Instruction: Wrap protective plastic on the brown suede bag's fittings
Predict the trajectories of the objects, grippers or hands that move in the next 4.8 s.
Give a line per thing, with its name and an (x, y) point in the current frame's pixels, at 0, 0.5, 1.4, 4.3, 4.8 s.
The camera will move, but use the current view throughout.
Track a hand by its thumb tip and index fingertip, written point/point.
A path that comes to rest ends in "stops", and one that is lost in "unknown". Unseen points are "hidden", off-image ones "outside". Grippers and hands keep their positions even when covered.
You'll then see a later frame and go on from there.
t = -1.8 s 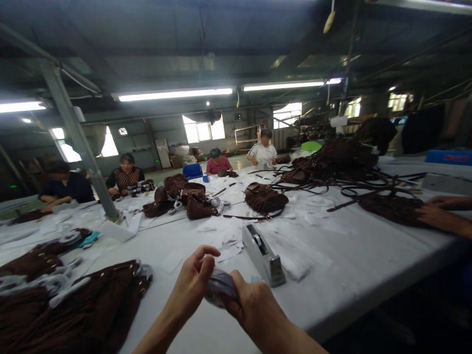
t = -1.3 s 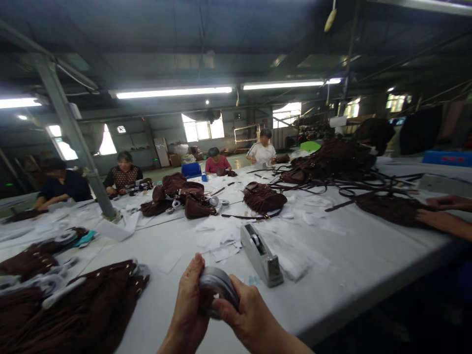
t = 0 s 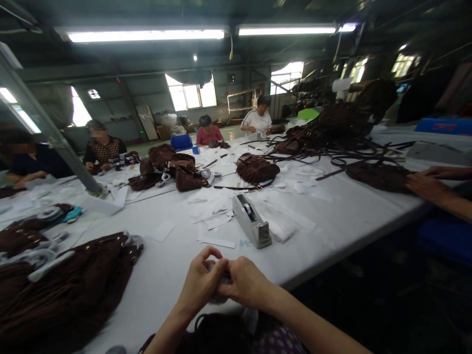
coiled strap in clear plastic: (217, 278) (218, 289) (208, 298) (187, 296) (188, 293)
brown and white paper strip: hidden hidden hidden (221, 229) (209, 245)
brown paper strip: hidden hidden hidden (219, 233) (208, 244)
left hand: (227, 256)/(221, 261) (217, 270)/(217, 279) (194, 288)/(193, 302) (174, 293)/(185, 301) (175, 286)/(180, 300)
right hand: (215, 287)/(217, 279) (223, 293)/(227, 284) (234, 278)/(228, 281) (219, 230)/(225, 233) (210, 252)/(214, 252)

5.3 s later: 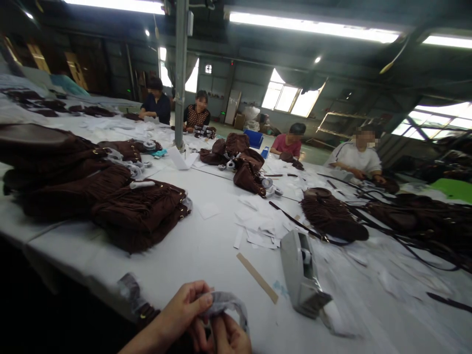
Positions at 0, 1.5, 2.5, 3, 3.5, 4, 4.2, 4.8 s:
coiled strap in clear plastic: (223, 307) (223, 324) (230, 320) (231, 316) (233, 344) outside outside outside
brown and white paper strip: hidden (206, 298) (217, 293) (219, 322) (225, 319) outside outside outside
left hand: (215, 291)/(211, 300) (213, 318)/(217, 319) (222, 315)/(224, 315) (228, 312)/(226, 309) (234, 351)/(226, 344) outside outside outside

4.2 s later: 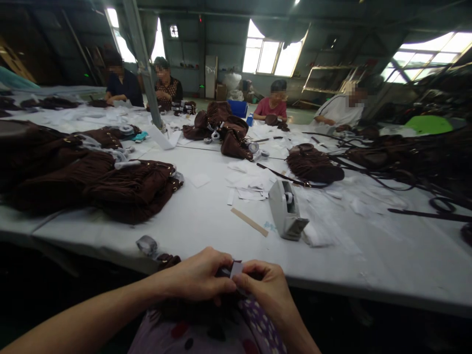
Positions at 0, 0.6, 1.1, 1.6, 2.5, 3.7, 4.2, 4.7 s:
coiled strap in clear plastic: (229, 273) (241, 287) (234, 285) (232, 269) (236, 275) (235, 272) (231, 268) (228, 268)
brown and white paper strip: (236, 270) (236, 286) (235, 282) (233, 266) (224, 274) (227, 271) (234, 274) (236, 276)
left hand: (234, 288)/(235, 285) (229, 292)/(230, 293) (223, 289)/(231, 293) (230, 267)/(231, 265) (221, 264)/(222, 271) (224, 258)/(225, 265) (233, 272)/(233, 273) (231, 280)/(234, 279)
right hand: (233, 275)/(236, 274) (241, 273)/(243, 282) (237, 275)/(234, 290) (240, 270)/(228, 260) (304, 210)/(300, 218) (302, 242)/(303, 250) (235, 273)/(231, 286) (232, 275)/(235, 297)

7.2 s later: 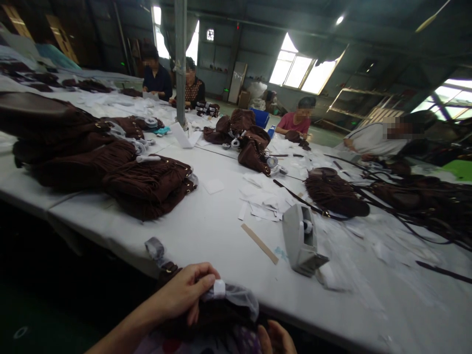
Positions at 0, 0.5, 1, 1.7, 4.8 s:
brown suede fringed bag: hidden (203, 315) (218, 288) (220, 263) (205, 227)
coiled strap in clear plastic: (229, 295) (224, 296) (248, 274) (234, 201) (234, 201)
brown and white paper strip: (219, 288) (225, 295) (255, 266) hidden hidden
left hand: (218, 274)/(219, 284) (172, 314)/(188, 282) (194, 255)/(178, 266) (216, 216)/(215, 215) (223, 219)/(229, 225)

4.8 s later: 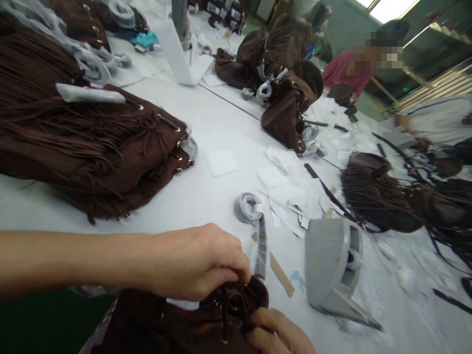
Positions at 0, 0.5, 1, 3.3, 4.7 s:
brown suede fringed bag: (192, 320) (181, 336) (191, 323) (193, 323) outside
left hand: (234, 277)/(245, 299) (250, 295)/(246, 304) (226, 270)/(218, 269) (219, 282)/(219, 262) (212, 322)/(237, 317)

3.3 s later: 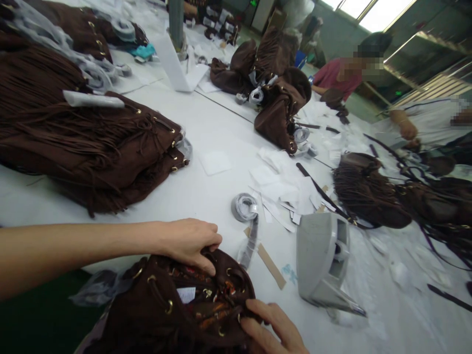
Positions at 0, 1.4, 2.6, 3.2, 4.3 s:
brown suede fringed bag: (184, 307) (191, 334) (192, 328) (175, 349) (181, 340)
left hand: (211, 270)/(211, 252) (201, 301)/(225, 298) unknown
right hand: (256, 328)/(243, 321) (240, 299)/(231, 286) outside/(234, 336) outside/(239, 349) outside

